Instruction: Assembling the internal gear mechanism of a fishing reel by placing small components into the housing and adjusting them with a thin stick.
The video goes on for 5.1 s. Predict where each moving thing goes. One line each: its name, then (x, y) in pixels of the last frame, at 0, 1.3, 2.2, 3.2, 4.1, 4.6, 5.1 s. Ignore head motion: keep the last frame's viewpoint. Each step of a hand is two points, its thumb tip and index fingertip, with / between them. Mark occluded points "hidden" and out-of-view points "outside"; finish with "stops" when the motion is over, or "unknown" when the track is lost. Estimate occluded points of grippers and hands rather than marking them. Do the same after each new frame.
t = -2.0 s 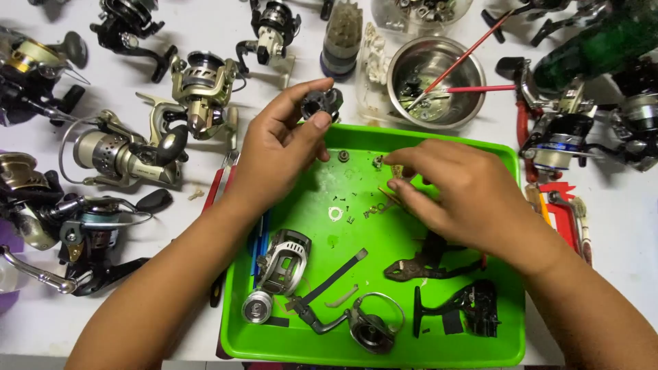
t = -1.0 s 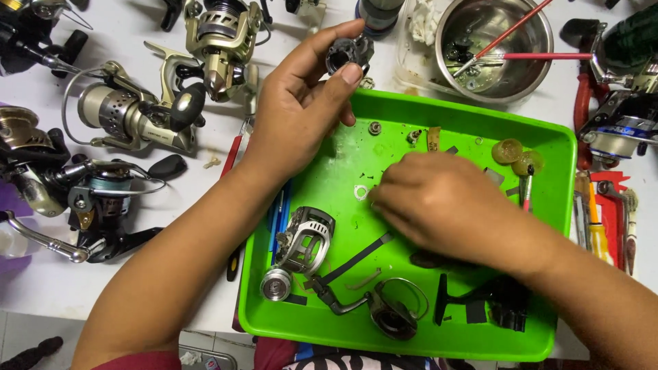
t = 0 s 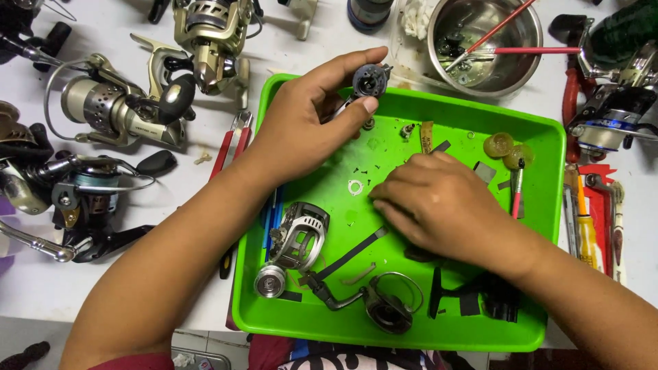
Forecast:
black fishing reel housing: (368, 82) (432, 79) (429, 87) (436, 100) (435, 122) (431, 110) (429, 124)
tiny wire spring: hidden (449, 128) hidden (442, 144) (460, 123) (450, 122) (448, 134)
left hand: (374, 104)/(384, 55) (443, 127)/(461, 113) (435, 132)/(432, 134) (440, 140)/(438, 146) (421, 142)/(448, 95) (412, 129)/(433, 81) (425, 149)/(441, 96)
right hand: (375, 205)/(375, 197) (463, 136)/(483, 101) (447, 153)/(488, 124) (444, 150)/(447, 148) (466, 129)/(463, 132) (458, 126)/(457, 130) (456, 143)/(456, 140)

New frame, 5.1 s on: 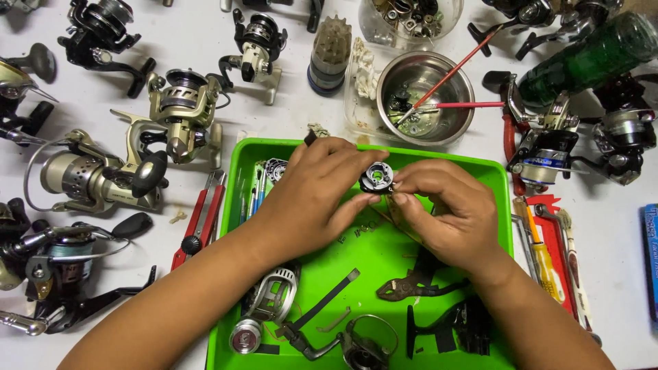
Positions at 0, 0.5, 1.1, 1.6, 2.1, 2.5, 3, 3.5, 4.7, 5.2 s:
black fishing reel housing: (376, 178) (377, 184) (375, 182) (375, 183) (377, 186) (375, 185) (376, 184) (364, 178) (358, 188) (352, 186)
left hand: (376, 199)/(383, 154) (373, 205)/(387, 154) (376, 205)/(378, 164) (374, 205)/(373, 170) (374, 205)/(377, 173) (372, 207)/(373, 171) (373, 205)/(379, 162) (366, 190)/(378, 171) (378, 201)/(382, 191) (373, 194)/(377, 187)
right hand: (400, 194)/(400, 191) (393, 195)/(395, 195) (399, 191)/(399, 190) (400, 190)/(398, 189) (399, 190)/(397, 189) (398, 192)/(396, 194) (400, 190)/(397, 191) (395, 192)/(393, 193) (397, 196)/(392, 195) (425, 174)/(436, 202)

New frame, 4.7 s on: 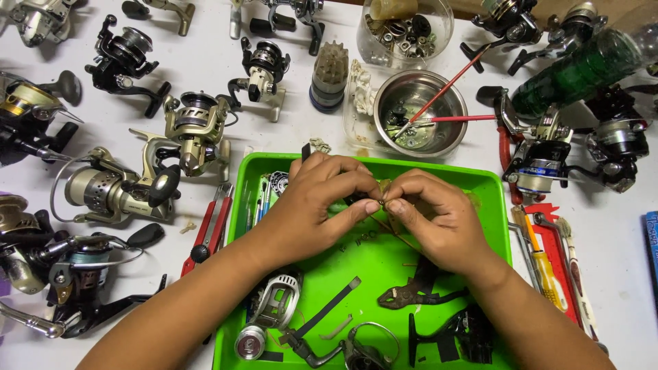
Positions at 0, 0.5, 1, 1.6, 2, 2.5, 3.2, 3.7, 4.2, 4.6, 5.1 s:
black fishing reel housing: (355, 196) (350, 195) (350, 193) (348, 197) (351, 198) (367, 195) (371, 197) (371, 199) stops
left hand: (374, 208)/(378, 199) (369, 201)/(373, 196) (370, 201)/(374, 192) (370, 204)/(376, 199) (371, 205)/(380, 201) (374, 212)/(377, 169) (377, 220)/(376, 177) stops
right hand: (392, 203)/(388, 202) (418, 182)/(429, 209) (383, 208)/(382, 202) (383, 206)/(383, 201) (387, 206)/(387, 201) (397, 201)/(397, 201) (391, 202)/(393, 201) (391, 206)/(393, 203) stops

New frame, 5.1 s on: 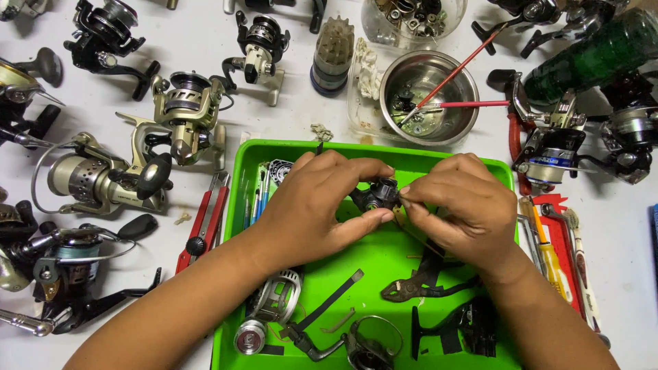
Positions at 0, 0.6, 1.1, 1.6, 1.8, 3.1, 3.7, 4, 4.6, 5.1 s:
black fishing reel housing: (379, 195) (382, 198) (383, 176) (372, 165) (373, 166) (373, 189) (377, 201) stops
left hand: (389, 216)/(386, 174) (392, 220)/(393, 178) (385, 206)/(388, 199) (376, 200)/(374, 191) (378, 198)/(373, 192) (381, 208)/(387, 163) (391, 225)/(395, 179) (388, 235)/(380, 185) (386, 234)/(363, 190) (384, 236)/(373, 190)
right hand: (405, 199)/(405, 196) (406, 199)/(409, 198) (399, 206)/(399, 200) (390, 201)/(396, 197) (390, 195)/(398, 196) (404, 196)/(401, 191) (400, 193)/(404, 200) (395, 197)/(397, 201) (392, 202)/(396, 203) (393, 208)/(402, 210)

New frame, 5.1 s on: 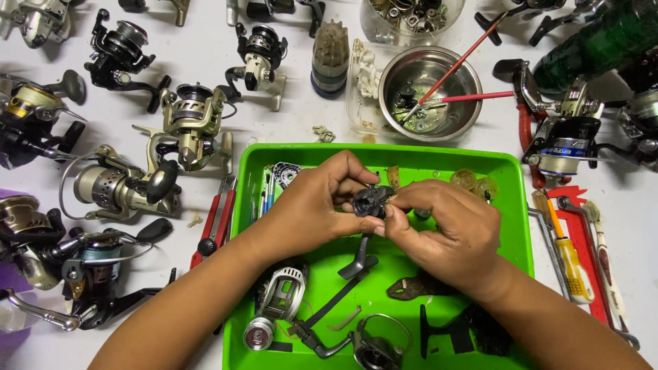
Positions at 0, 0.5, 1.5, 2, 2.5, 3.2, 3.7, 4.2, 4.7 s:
black fishing reel housing: (371, 202) (371, 202) (373, 205) (372, 206) (374, 209) (374, 201) (365, 187) (350, 192) (355, 193)
left hand: (383, 234)/(372, 188) (382, 230)/(367, 189) (379, 230)/(370, 186) (380, 230)/(372, 190) (386, 242)/(385, 193) (386, 229)/(384, 180) (376, 207)/(385, 175) (375, 198)/(384, 188) (373, 199)/(380, 190)
right hand: (389, 205)/(398, 207) (388, 205)/(396, 208) (391, 200)/(395, 206) (385, 204)/(391, 206) (387, 201)/(391, 203) (395, 195)/(398, 197) (400, 186)/(404, 191) (389, 198)/(390, 197) (386, 197)/(388, 197)

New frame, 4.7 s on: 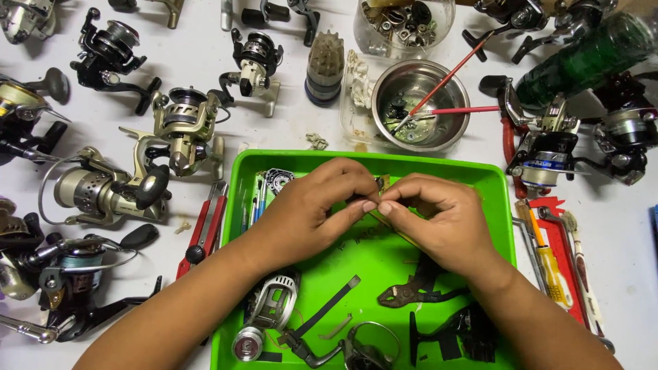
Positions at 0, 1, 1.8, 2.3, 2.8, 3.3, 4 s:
black fishing reel housing: (350, 200) (355, 199) (362, 200) (370, 208) (370, 200) (367, 197) (365, 197)
left hand: (367, 207)/(374, 198) (374, 214)/(376, 200) (374, 218)/(376, 186) (370, 231)/(381, 194) (371, 220)/(377, 185) (368, 214)/(371, 183) (367, 213)/(368, 183)
right hand: (379, 206)/(381, 205) (379, 208)/(387, 206) (384, 204)/(389, 207) (388, 222)/(383, 210) (390, 212)/(390, 202) stops

